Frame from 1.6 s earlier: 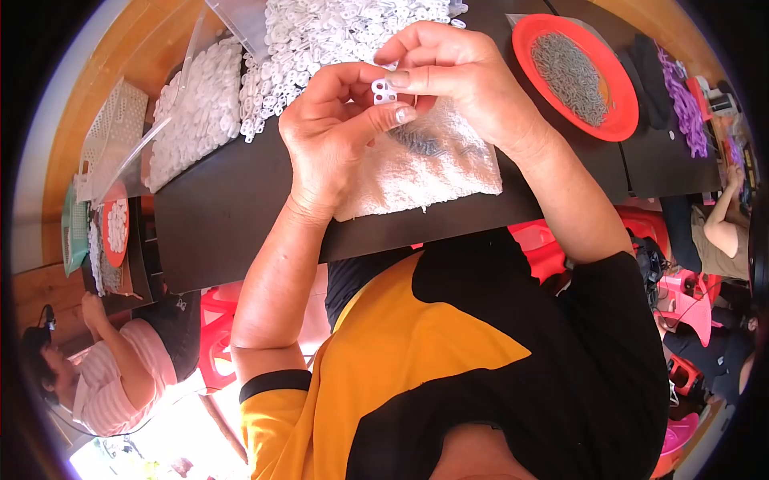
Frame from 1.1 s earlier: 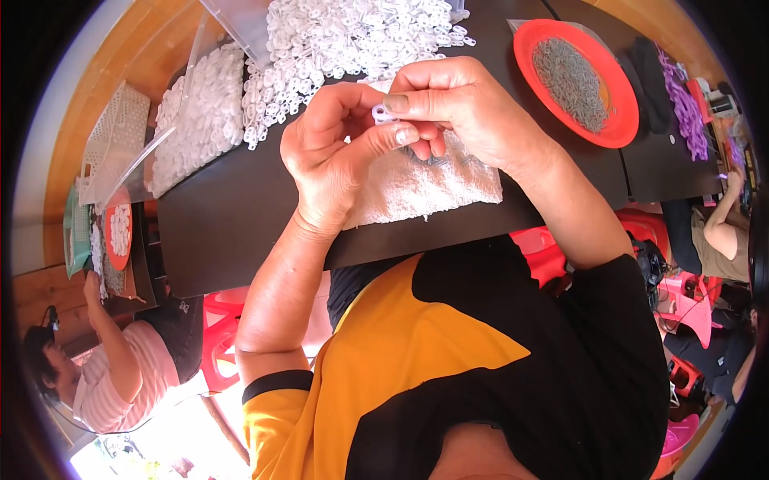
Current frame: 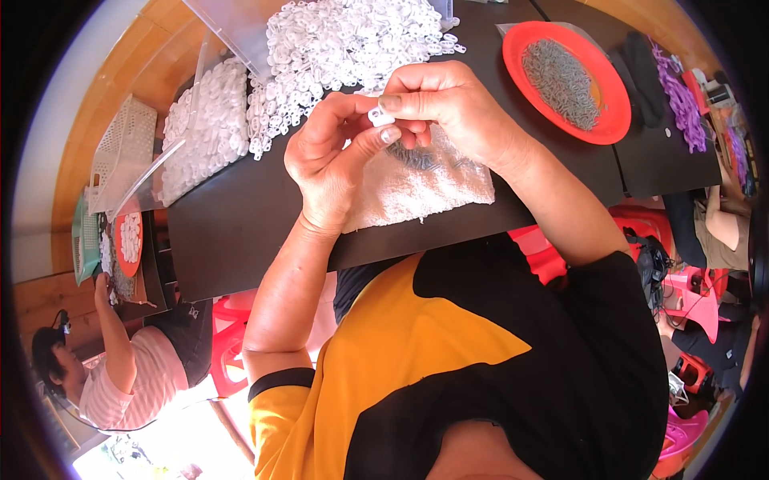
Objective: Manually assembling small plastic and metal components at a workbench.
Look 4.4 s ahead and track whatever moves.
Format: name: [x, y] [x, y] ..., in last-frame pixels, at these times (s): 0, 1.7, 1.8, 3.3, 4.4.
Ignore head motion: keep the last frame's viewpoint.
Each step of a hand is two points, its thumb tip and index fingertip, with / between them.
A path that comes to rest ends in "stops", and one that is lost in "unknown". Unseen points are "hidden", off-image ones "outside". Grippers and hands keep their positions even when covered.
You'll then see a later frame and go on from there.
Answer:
left hand: [390, 130]/[375, 108] [396, 134]/[375, 120] [393, 131]/[371, 116] [406, 138]/[406, 137] [417, 123]/[422, 133]
right hand: [385, 102]/[390, 120] [388, 110]/[392, 125] [387, 106]/[390, 121] [463, 140]/[456, 139] [441, 122]/[435, 116]

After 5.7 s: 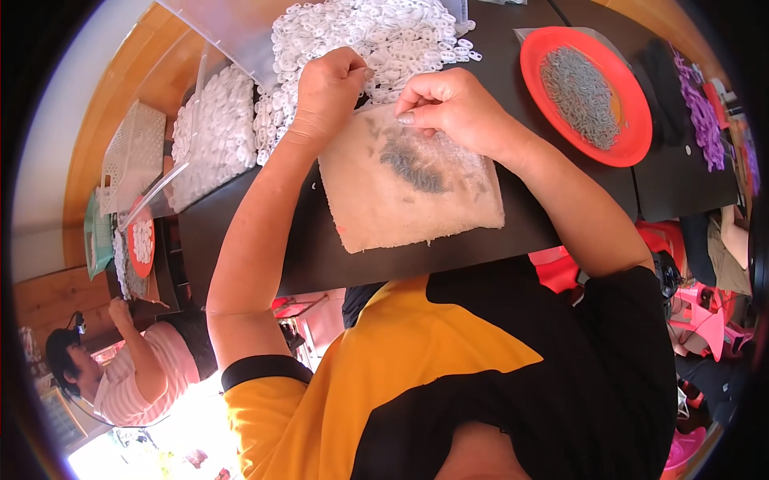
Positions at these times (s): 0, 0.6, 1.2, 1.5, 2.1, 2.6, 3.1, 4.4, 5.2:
white plastic clip half: hidden [332, 117] [336, 130] [354, 117] [384, 100] [377, 102] [384, 107] [385, 109] hidden
left hand: [371, 74]/[361, 75] [331, 116]/[330, 109] [336, 136]/[332, 127] [354, 124]/[348, 124] [384, 105]/[383, 100] [361, 107]/[368, 100] [371, 110]/[378, 103] [376, 113]/[380, 110] [353, 109]/[357, 110]
right hand: [414, 117]/[407, 118] [405, 112]/[402, 115] [403, 110]/[400, 113] [398, 103]/[391, 102] [402, 98]/[399, 94] [403, 98]/[401, 91] [403, 104]/[400, 99] [412, 106]/[401, 101] [396, 58]/[396, 49]

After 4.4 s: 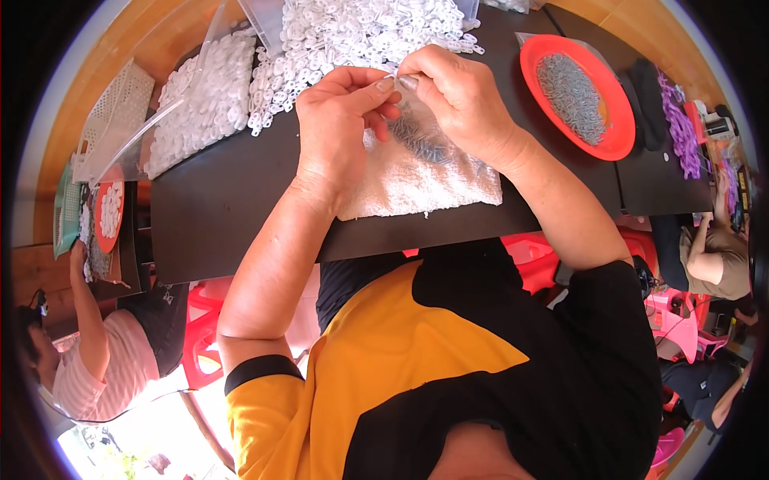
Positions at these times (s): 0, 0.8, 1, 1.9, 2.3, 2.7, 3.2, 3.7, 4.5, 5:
white plastic clip half: [394, 78] hidden hidden hidden [384, 74] [382, 73] [393, 76] [398, 89] [402, 96] hidden
white plastic clip half: hidden hidden hidden [441, 93] [404, 68] [395, 66] [397, 66] [403, 80] [403, 88] [405, 102]
left hand: [385, 81]/[388, 80] [360, 76]/[363, 79] [360, 75]/[365, 77] [377, 82]/[378, 79] [373, 75]/[372, 74] [376, 78]/[372, 76] [393, 80]/[385, 70] [415, 98]/[400, 74] [419, 107]/[404, 79] [426, 119]/[404, 95]
right hand: [421, 79]/[412, 72] [404, 40]/[405, 33] [391, 35]/[393, 28] [450, 93]/[458, 88] [415, 64]/[417, 65] [409, 66]/[402, 65] [412, 64]/[402, 63] [417, 74]/[410, 80] [414, 76]/[412, 96] [415, 90]/[422, 116]

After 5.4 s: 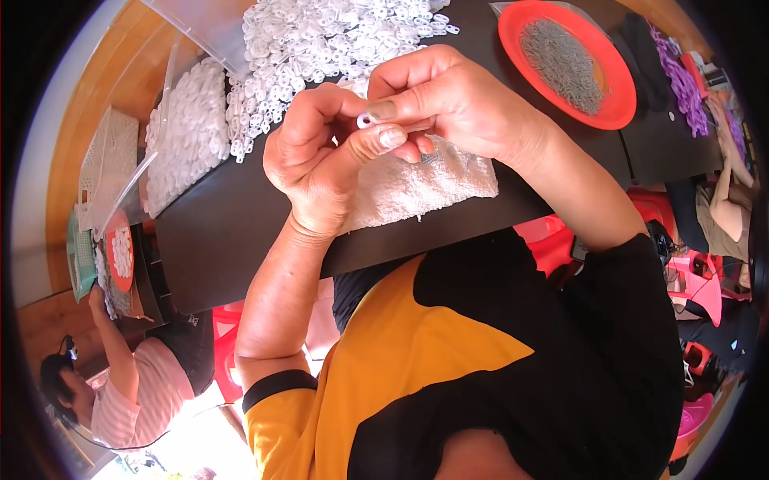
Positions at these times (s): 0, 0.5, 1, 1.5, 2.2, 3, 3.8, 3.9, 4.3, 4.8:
white plastic clip half: hidden hidden hidden hidden hidden [385, 69] [370, 72] stops
thin metal pin: hidden hidden hidden [367, 143] [379, 72] [375, 57] [373, 69] [372, 68] hidden hidden
left hand: [393, 123]/[367, 106] [83, 139]/[80, 142] [350, 117]/[357, 120] [355, 136]/[368, 142] [363, 84]/[348, 87] [392, 77]/[383, 77] [361, 72]/[368, 70] stops
right hand: [372, 102]/[385, 126] [454, 110]/[456, 108] [438, 124]/[443, 117] [385, 132]/[389, 126] [394, 64]/[393, 66] [392, 57]/[393, 50] [383, 73]/[386, 67] stops

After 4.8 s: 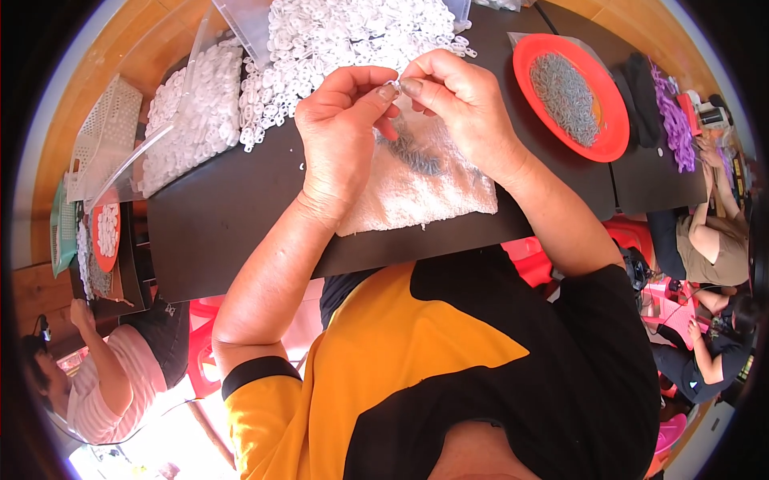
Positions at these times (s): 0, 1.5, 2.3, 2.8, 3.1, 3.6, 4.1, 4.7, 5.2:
left hand: [389, 87]/[393, 77] [393, 96]/[397, 86] [390, 93]/[389, 84] [387, 91]/[386, 84] [392, 92]/[393, 91] [389, 91]/[390, 93] [394, 94]/[396, 96] [351, 71]/[358, 73] [371, 76]/[374, 80]
right hand: [411, 85]/[410, 84] [419, 90]/[414, 88] [406, 92]/[407, 91] [410, 89]/[413, 89] [414, 89]/[415, 86] [417, 82]/[411, 77] [408, 92]/[406, 93] [409, 43]/[410, 39] [439, 52]/[433, 53]

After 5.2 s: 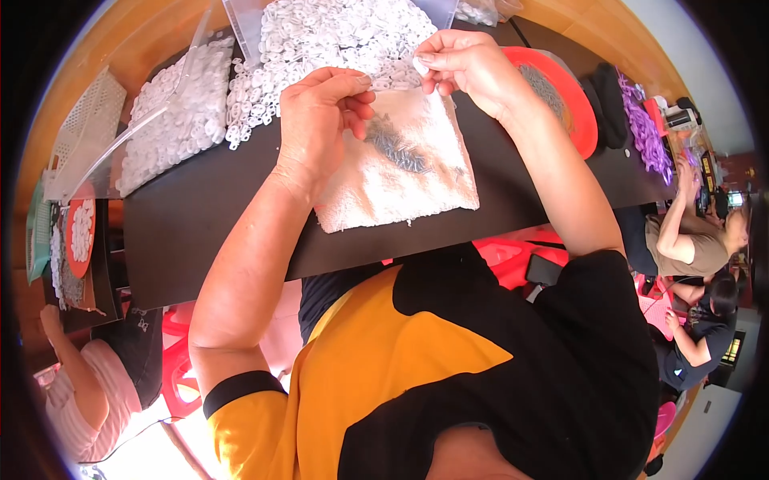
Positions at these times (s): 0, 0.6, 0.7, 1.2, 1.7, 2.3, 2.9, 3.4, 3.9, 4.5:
white plastic clip half: hidden hidden hidden hidden hidden [373, 83] [391, 96] [391, 100] [387, 103] [386, 89]
white plastic clip half: [421, 65] [416, 94] [416, 105] [413, 120] [400, 70] [381, 78] [393, 87] [391, 92] [383, 94] [387, 81]
left hand: [361, 78]/[363, 82] [360, 80]/[361, 83] [359, 80]/[362, 83] [360, 82]/[363, 84] [362, 85]/[365, 85] [365, 83]/[363, 83] [403, 107]/[387, 78] [402, 113]/[393, 82] [394, 108]/[390, 82] [388, 97]/[387, 74]
right hand: [424, 59]/[417, 61] [422, 95]/[414, 88] [427, 105]/[418, 99] [426, 115]/[429, 108] [404, 82]/[403, 74] [393, 76]/[387, 68] [408, 81]/[397, 80] [402, 86]/[394, 96] [397, 87]/[393, 98] [401, 82]/[395, 93]

